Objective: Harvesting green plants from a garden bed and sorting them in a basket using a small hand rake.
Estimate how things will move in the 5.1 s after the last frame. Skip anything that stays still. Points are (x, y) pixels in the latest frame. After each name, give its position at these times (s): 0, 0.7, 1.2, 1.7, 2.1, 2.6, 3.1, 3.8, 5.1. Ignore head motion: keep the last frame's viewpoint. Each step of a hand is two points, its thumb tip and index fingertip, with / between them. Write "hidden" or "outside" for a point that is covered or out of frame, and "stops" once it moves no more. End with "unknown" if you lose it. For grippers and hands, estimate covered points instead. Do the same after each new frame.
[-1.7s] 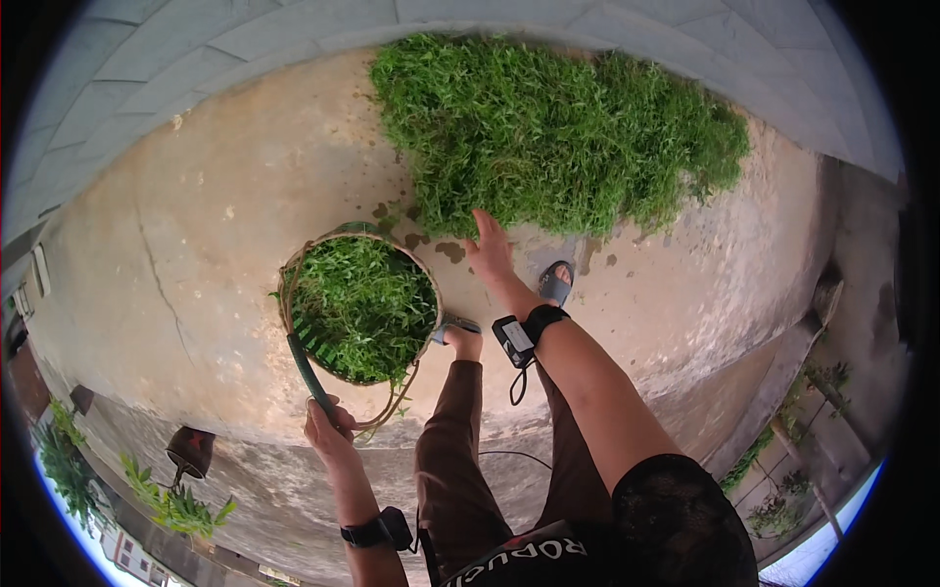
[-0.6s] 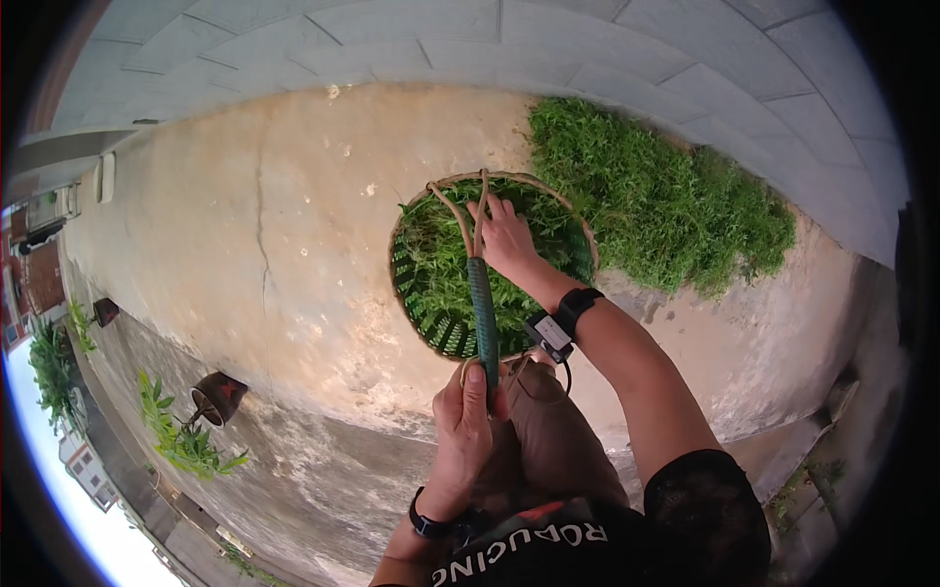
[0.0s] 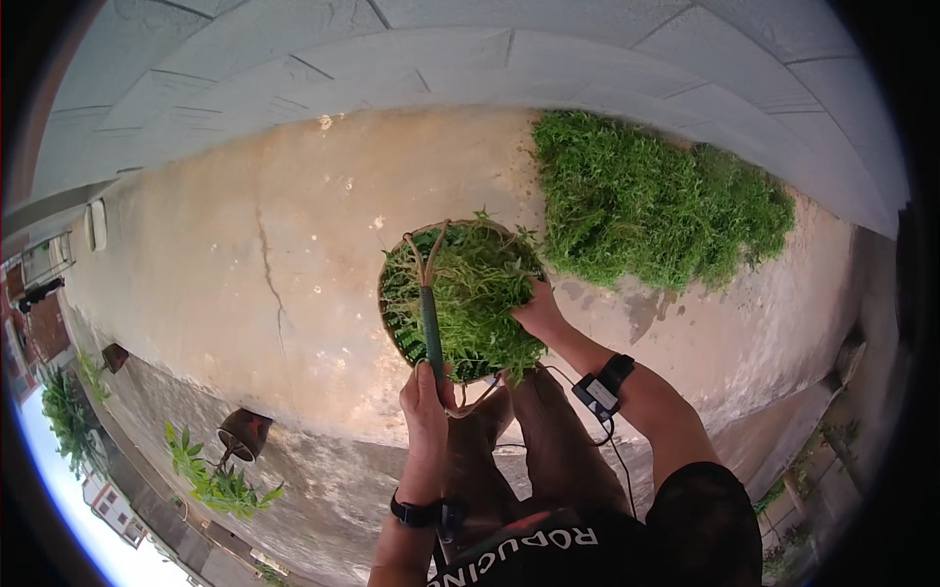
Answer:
green woven basket: (461, 299) (410, 242) (393, 259) (397, 266) (390, 257) (370, 277) (367, 278) (363, 265) (367, 263)
bunch of narrow-leaved greens: (485, 296) (567, 185) (501, 149) (501, 149) hidden hidden hidden hidden hidden
bunch of narrow-leaved greens: hidden (426, 237) (404, 243) (411, 261) (505, 213) (453, 163) stops
left hand: (421, 363)/(448, 370) (370, 284)/(391, 294) (357, 299)/(377, 311) (334, 313)/(356, 327) (336, 306)/(355, 316) (316, 325)/(336, 334) (309, 326)/(328, 335) (298, 322)/(318, 332) (316, 355)/(331, 364)
right hand: (505, 303)/(506, 278) (617, 220)/(622, 203) (437, 226)/(449, 198) (416, 273)/(423, 240) (492, 221)/(512, 202) (490, 164)/(506, 158) (492, 178)/(508, 162) (440, 183)/(438, 182) (503, 105)/(506, 104)

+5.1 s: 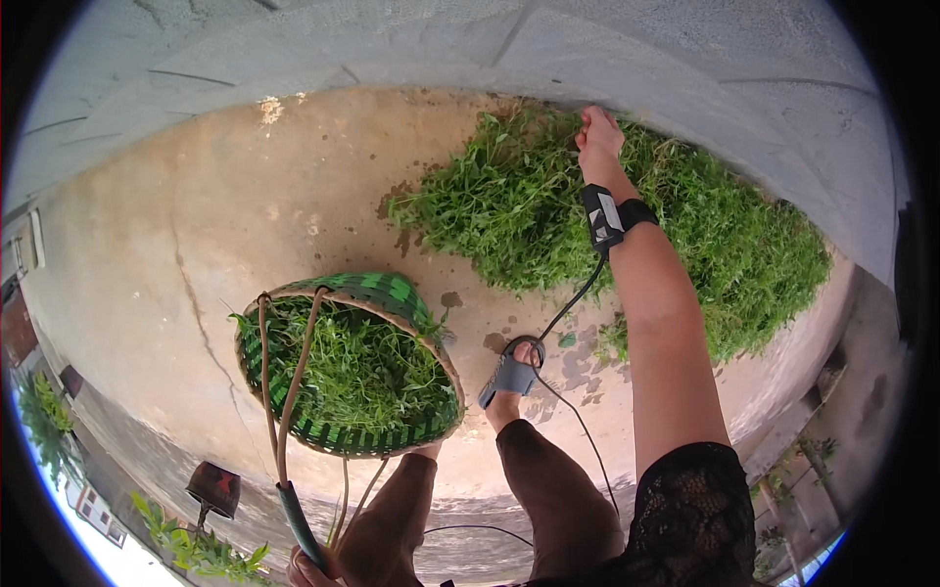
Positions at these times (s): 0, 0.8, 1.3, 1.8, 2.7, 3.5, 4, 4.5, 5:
green woven basket: (350, 364) (341, 372) (341, 372) (342, 370) (350, 373) (398, 444) (374, 512) (348, 552) (309, 548)
bunch of narrow-leaved greens: (367, 374) (371, 343) (371, 343) (363, 349) (639, 497) (608, 338) stops
bunch of broad-leaved greens: hidden hidden hidden hidden hidden (404, 420) (380, 502) (394, 424) (304, 459)
thin plant stem with root: (585, 123) (392, 560) (289, 539) (335, 545) hidden hidden hidden outside outside
left hand: (303, 551)/(327, 553) (361, 579)/(375, 546) (292, 546)/(308, 550) (308, 536)/(333, 549) (291, 513)/(312, 525) outside outside outside outside
right hand: (586, 108)/(589, 107) (408, 558)/(394, 542) (370, 387)/(355, 338) (355, 394)/(345, 375) (678, 573)/(702, 549) (551, 485)/(557, 460) (431, 539)/(418, 518) (367, 477)/(356, 466) (346, 503)/(324, 474)

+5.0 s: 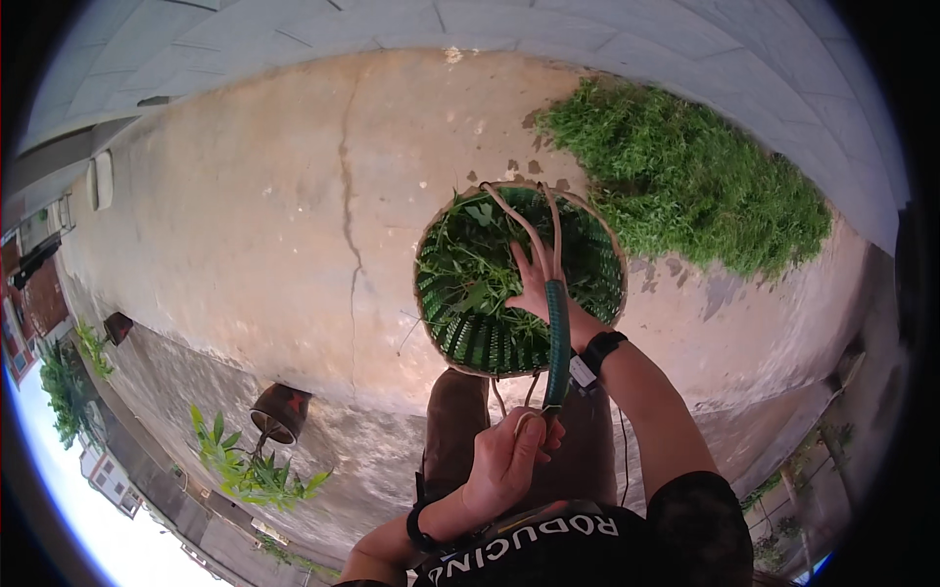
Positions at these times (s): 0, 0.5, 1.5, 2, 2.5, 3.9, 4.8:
green woven basket: (520, 279) (456, 275) (357, 266) (358, 281) (370, 277) (398, 305) (362, 267)
bunch of broad-leaved greens: (482, 261) (456, 280) (532, 118) (462, 109) (412, 134) stops
bunch of broad-leaved greens: hidden hidden (354, 255) (341, 264) (344, 261) (462, 282) (530, 280)
thin plant stem with root: (535, 412) hidden hidden hidden hidden (327, 418) hidden
left hand: (529, 417)/(543, 430) (372, 355)/(395, 377) (309, 326)/(325, 338) (304, 346)/(320, 356) (309, 353)/(327, 365) (304, 422)/(331, 446) (303, 330)/(318, 345)
right hand: (517, 286)/(516, 246) (490, 301)/(493, 273) (562, 116)/(568, 111) (486, 78)/(510, 81) (508, 85)/(533, 94) (450, 307)/(438, 286) (546, 283)/(554, 256)

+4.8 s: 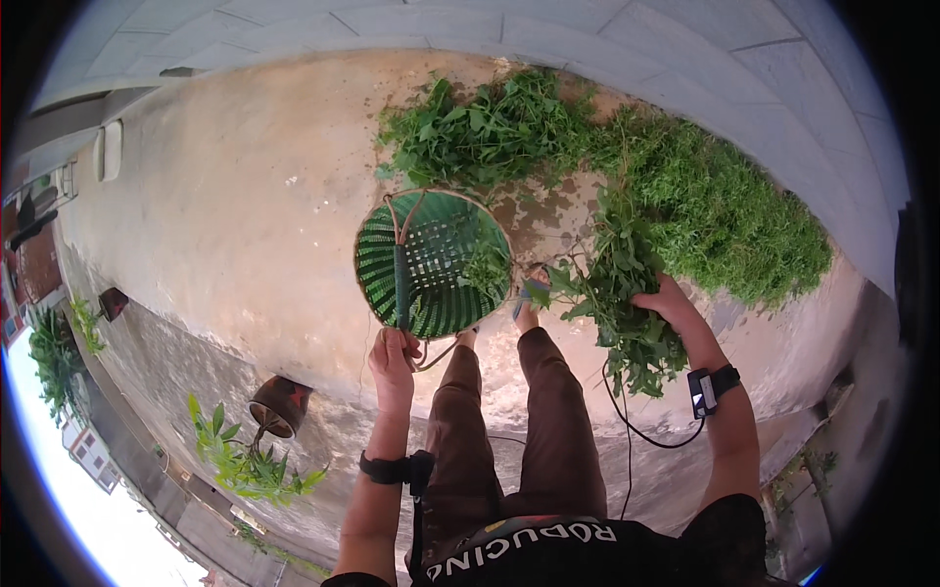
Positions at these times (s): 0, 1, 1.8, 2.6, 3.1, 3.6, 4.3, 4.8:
green woven basket: (433, 263) (458, 267) (503, 295) (477, 292) (473, 286) (517, 299) (593, 321) (505, 324)
bunch of broad-leaved greens: (624, 293) (637, 239) stops
small clump of leftover greens: (485, 267) (499, 260) (543, 256) (564, 274) (630, 216) hidden hidden hidden
thin plant stem with root: hidden hidden (469, 411) (459, 383) (439, 373) (480, 391) (533, 433) hidden
left hand: (390, 328)/(404, 345) (386, 332)/(398, 347) (458, 416)/(471, 435) (427, 398)/(436, 419) (402, 378)/(410, 399) (434, 395)/(441, 417) (513, 447)/(512, 468) (442, 410)/(450, 429)
right hand: (631, 298)/(633, 272) (591, 237)/(605, 224) (531, 272)/(528, 261) (554, 267)/(555, 232) (624, 225)/(637, 208) (631, 254)/(627, 248) (519, 312)/(520, 309) (661, 214)/(670, 195)

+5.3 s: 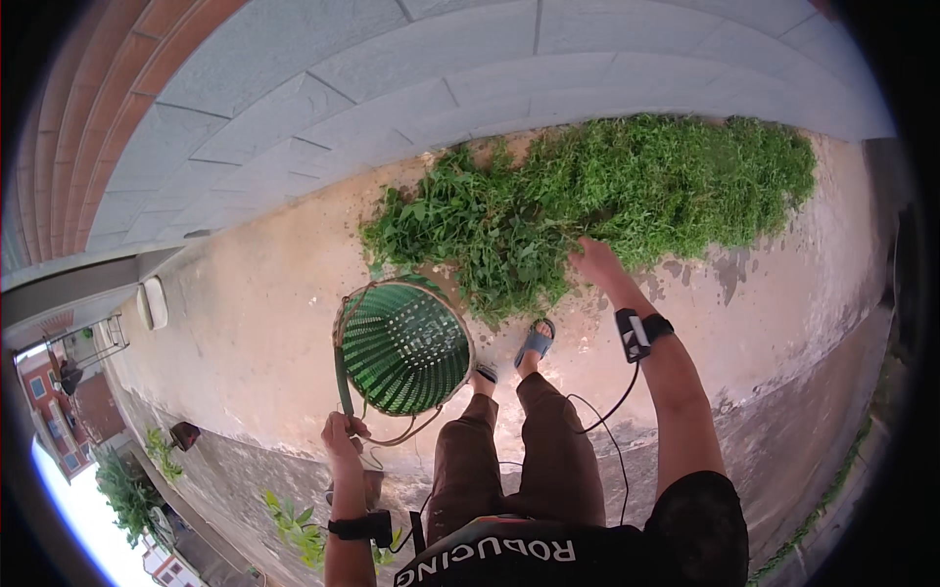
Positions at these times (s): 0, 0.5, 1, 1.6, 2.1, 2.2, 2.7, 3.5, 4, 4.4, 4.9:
green woven basket: (404, 345) (431, 349) (478, 351) (630, 437) (685, 494) (694, 501) (699, 515) (652, 568) outside outside outside
left hand: (334, 417)/(345, 429) (343, 370)/(350, 383) (411, 317)/(411, 336) (675, 407)/(663, 415) (730, 471)/(722, 476) (733, 483)/(727, 486) (732, 507)/(728, 508) (680, 567)/(677, 568) outside outside outside
right hand: (569, 257)/(560, 243) (611, 313)/(611, 303) (599, 517)/(596, 509) (531, 576)/(536, 572) outside outside/(536, 584) (504, 540)/(499, 534) outside outside outside outside

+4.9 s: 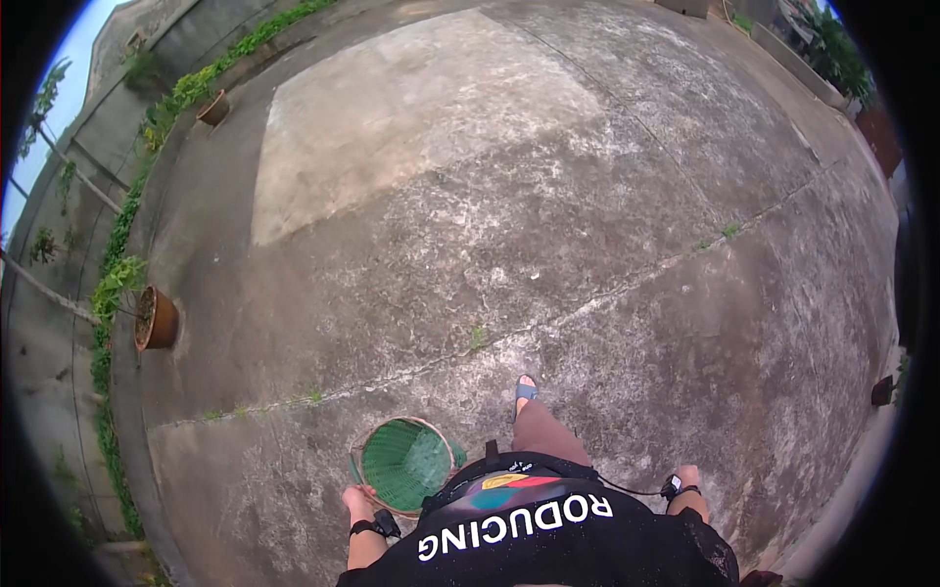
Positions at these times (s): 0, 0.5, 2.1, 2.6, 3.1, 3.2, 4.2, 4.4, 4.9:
green woven basket: (405, 464) (364, 298) (342, 67) (346, 47) (343, 28) (344, 25) (340, 11) stops
left hand: (354, 484)/(359, 483) (324, 321)/(330, 320) (324, 71)/(328, 70) (329, 49)/(331, 49) (330, 31)/(333, 29) (330, 27)/(332, 26) (330, 12)/(332, 11) stops
right hand: (680, 463)/(682, 465) (500, 178)/(496, 176) (453, 39)/(453, 41) (421, 18)/(422, 20) (423, 6)/(424, 7) outside outside outside outside

